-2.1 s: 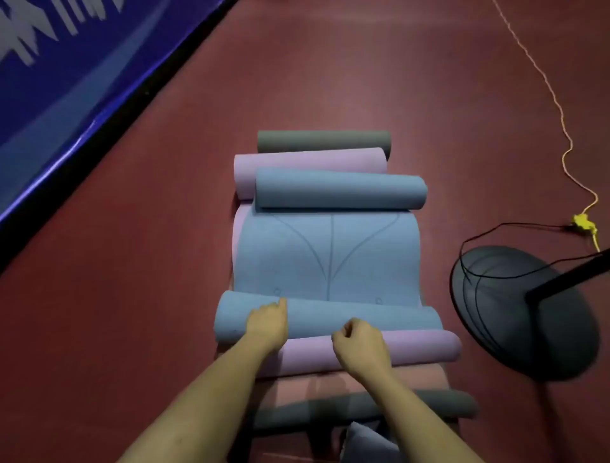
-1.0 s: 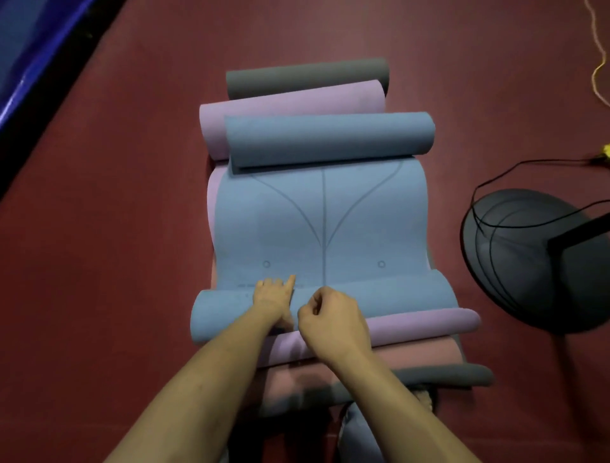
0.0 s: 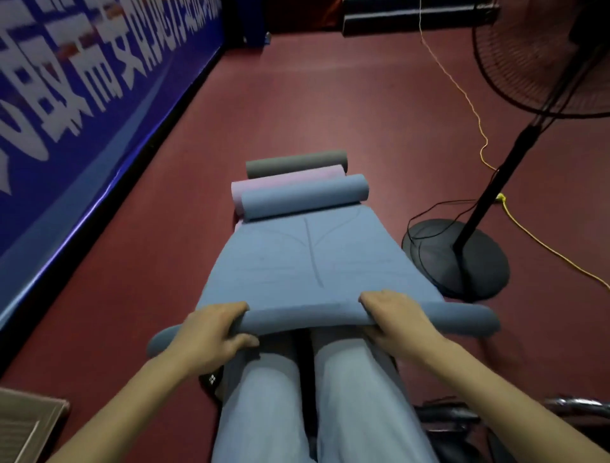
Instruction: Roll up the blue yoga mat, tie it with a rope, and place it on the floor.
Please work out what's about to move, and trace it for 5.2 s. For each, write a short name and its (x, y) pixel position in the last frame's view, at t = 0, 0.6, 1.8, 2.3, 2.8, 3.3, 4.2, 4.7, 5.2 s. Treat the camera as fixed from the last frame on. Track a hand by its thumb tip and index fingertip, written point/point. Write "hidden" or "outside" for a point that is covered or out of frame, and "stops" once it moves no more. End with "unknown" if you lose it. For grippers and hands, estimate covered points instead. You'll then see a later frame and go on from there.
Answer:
blue yoga mat: (313, 267) (317, 291) (318, 289) (319, 290) (320, 282) (319, 298) (315, 288) (313, 282) (321, 308)
left hand: (255, 340)/(234, 326) (262, 367)/(255, 363) (260, 364)/(246, 368) (270, 369)/(255, 375) (265, 355)/(257, 360) (262, 362)/(253, 370) (287, 383)/(257, 368) (275, 331)/(265, 330) (275, 371)/(260, 374)
right hand: (367, 325)/(371, 308) (357, 360)/(376, 358) (363, 349)/(371, 348) (366, 369)/(376, 354) (366, 327)/(367, 336) (367, 358)/(371, 363) (367, 345)/(367, 341) (359, 307)/(364, 315) (382, 367)/(386, 375)

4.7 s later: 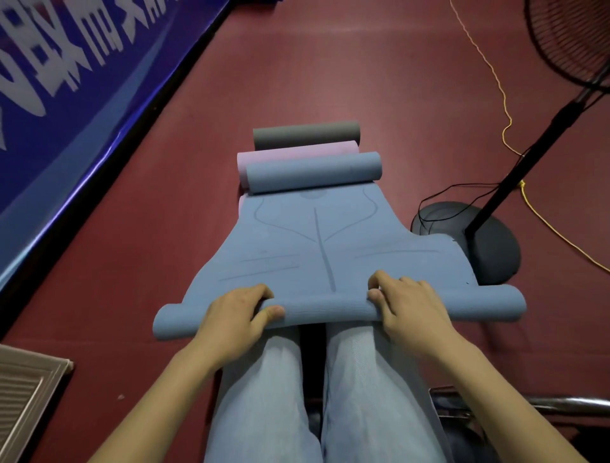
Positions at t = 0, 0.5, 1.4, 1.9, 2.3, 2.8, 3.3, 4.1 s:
blue yoga mat: (324, 258) (333, 286) (327, 280) (326, 270) (327, 265) (322, 254) (320, 249) (321, 286)
left hand: (281, 307)/(270, 304) (281, 349)/(264, 350) (294, 371)/(269, 343) (283, 313)/(266, 322) (283, 313)/(276, 324) (286, 343)/(266, 311) (301, 323)/(280, 289) (262, 417)/(276, 377)
right hand: (373, 287)/(376, 296) (395, 352)/(398, 361) (390, 330)/(390, 326) (359, 322)/(377, 314) (365, 293)/(375, 301) (352, 274)/(367, 280) (345, 327)/(361, 302) (372, 390)/(362, 353)

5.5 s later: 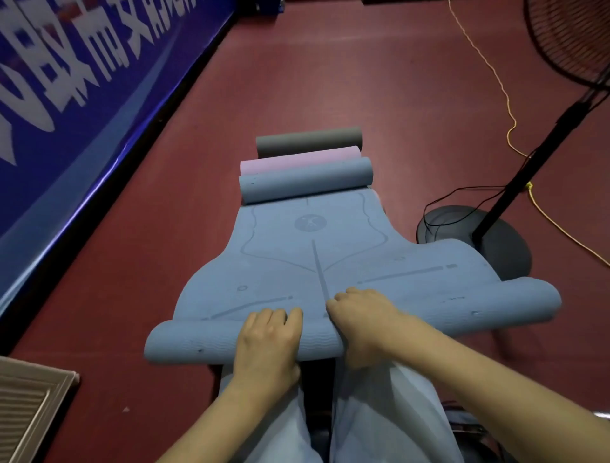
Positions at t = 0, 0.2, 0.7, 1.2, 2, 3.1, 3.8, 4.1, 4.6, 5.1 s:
blue yoga mat: (319, 272) (321, 269) (319, 264) (316, 259) (315, 253) (330, 284) (326, 286) (322, 285) (317, 277) (315, 268)
left hand: (272, 374)/(289, 342) (293, 338)/(298, 318) (279, 353)/(291, 322) (289, 336)/(297, 310) (291, 332)/(291, 291) (288, 372)/(304, 344) (321, 386)/(306, 331) (294, 381)/(298, 347) (315, 355)/(303, 313) (314, 362)/(304, 314)
right hand: (350, 349)/(338, 318) (362, 351)/(341, 328) (341, 337)/(331, 313) (340, 323)/(327, 304) (334, 316)/(323, 292) (372, 369)/(347, 341) (341, 365)/(330, 334) (341, 361)/(327, 332) (332, 356)/(323, 321) (330, 349)/(318, 315)

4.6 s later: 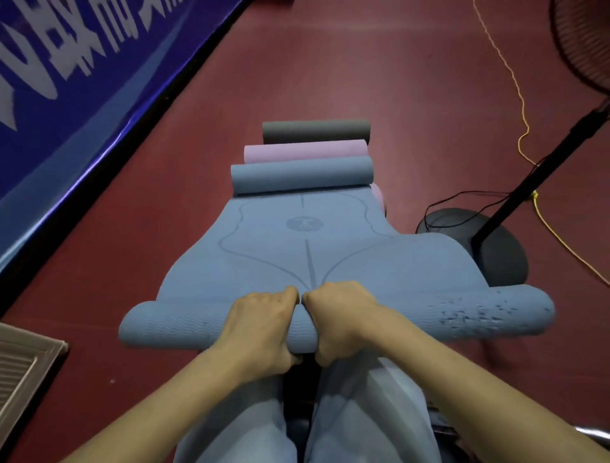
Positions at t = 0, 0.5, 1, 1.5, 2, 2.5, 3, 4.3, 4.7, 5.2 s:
blue yoga mat: (310, 267) (309, 259) (307, 256) (314, 255) (302, 239) (312, 247) (314, 312) (308, 297) (305, 293) (316, 277)
left hand: (302, 346)/(293, 303) (300, 352)/(293, 304) (300, 328)/(299, 285) (300, 330)/(297, 292) (263, 320)/(256, 269) (261, 320)/(260, 283) (252, 394)/(246, 349) (267, 349)/(264, 312) (268, 342)/(256, 303) (276, 330)/(267, 284)
right hand: (318, 347)/(313, 312) (317, 341)/(308, 306) (321, 330)/(315, 296) (317, 318)/(313, 285) (308, 314)/(309, 280) (329, 309)/(325, 279) (347, 400)/(329, 362) (322, 344)/(315, 309) (320, 341)/(308, 300) (314, 323)/(309, 284)

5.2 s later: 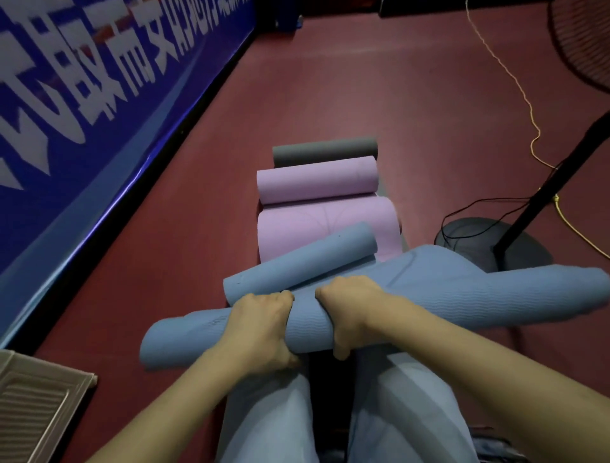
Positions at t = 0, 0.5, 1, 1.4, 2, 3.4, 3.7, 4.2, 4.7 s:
blue yoga mat: (338, 301) (336, 293) (333, 309) (344, 339) (333, 329) (343, 297) (353, 295) (363, 296) (377, 343)
left hand: (301, 357)/(290, 310) (290, 357)/(279, 282) (277, 373)/(266, 329) (277, 413)/(272, 360) (269, 418)/(268, 350) (286, 356)/(273, 286) (279, 333)/(269, 289) (288, 339)/(277, 295) (298, 409)/(284, 350)
right hand: (339, 349)/(331, 308) (334, 329)/(330, 295) (347, 368)/(344, 322) (353, 411)/(333, 344) (333, 383)/(321, 331) (329, 339)/(317, 293) (336, 336)/(310, 283) (333, 319)/(314, 280) (359, 370)/(338, 327)

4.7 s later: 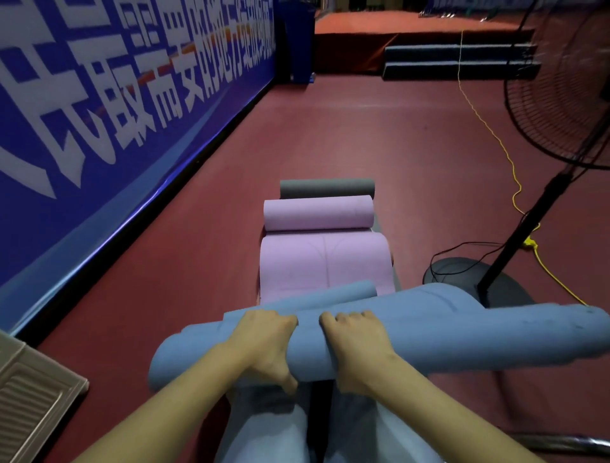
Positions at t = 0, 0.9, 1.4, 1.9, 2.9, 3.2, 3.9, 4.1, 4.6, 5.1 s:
blue yoga mat: (362, 336) (347, 339) (345, 328) (345, 315) (363, 299) (381, 316) (369, 334) (366, 320) (347, 310) (348, 302)
left hand: (293, 387)/(285, 339) (292, 411)/(284, 347) (282, 369)/(277, 321) (291, 356)/(288, 310) (288, 331)/(291, 289) (288, 339)/(298, 292) (298, 366)/(303, 324) (304, 354)/(325, 304) (300, 342)/(301, 299) (255, 338)/(259, 285)
right hand: (346, 359)/(330, 322) (335, 392)/(328, 341) (322, 362)/(318, 320) (330, 356)/(326, 310) (336, 337)/(315, 264) (348, 333)/(339, 285) (360, 370)/(348, 316) (355, 356)/(346, 311) (345, 352)/(336, 302) (340, 329)/(336, 290)

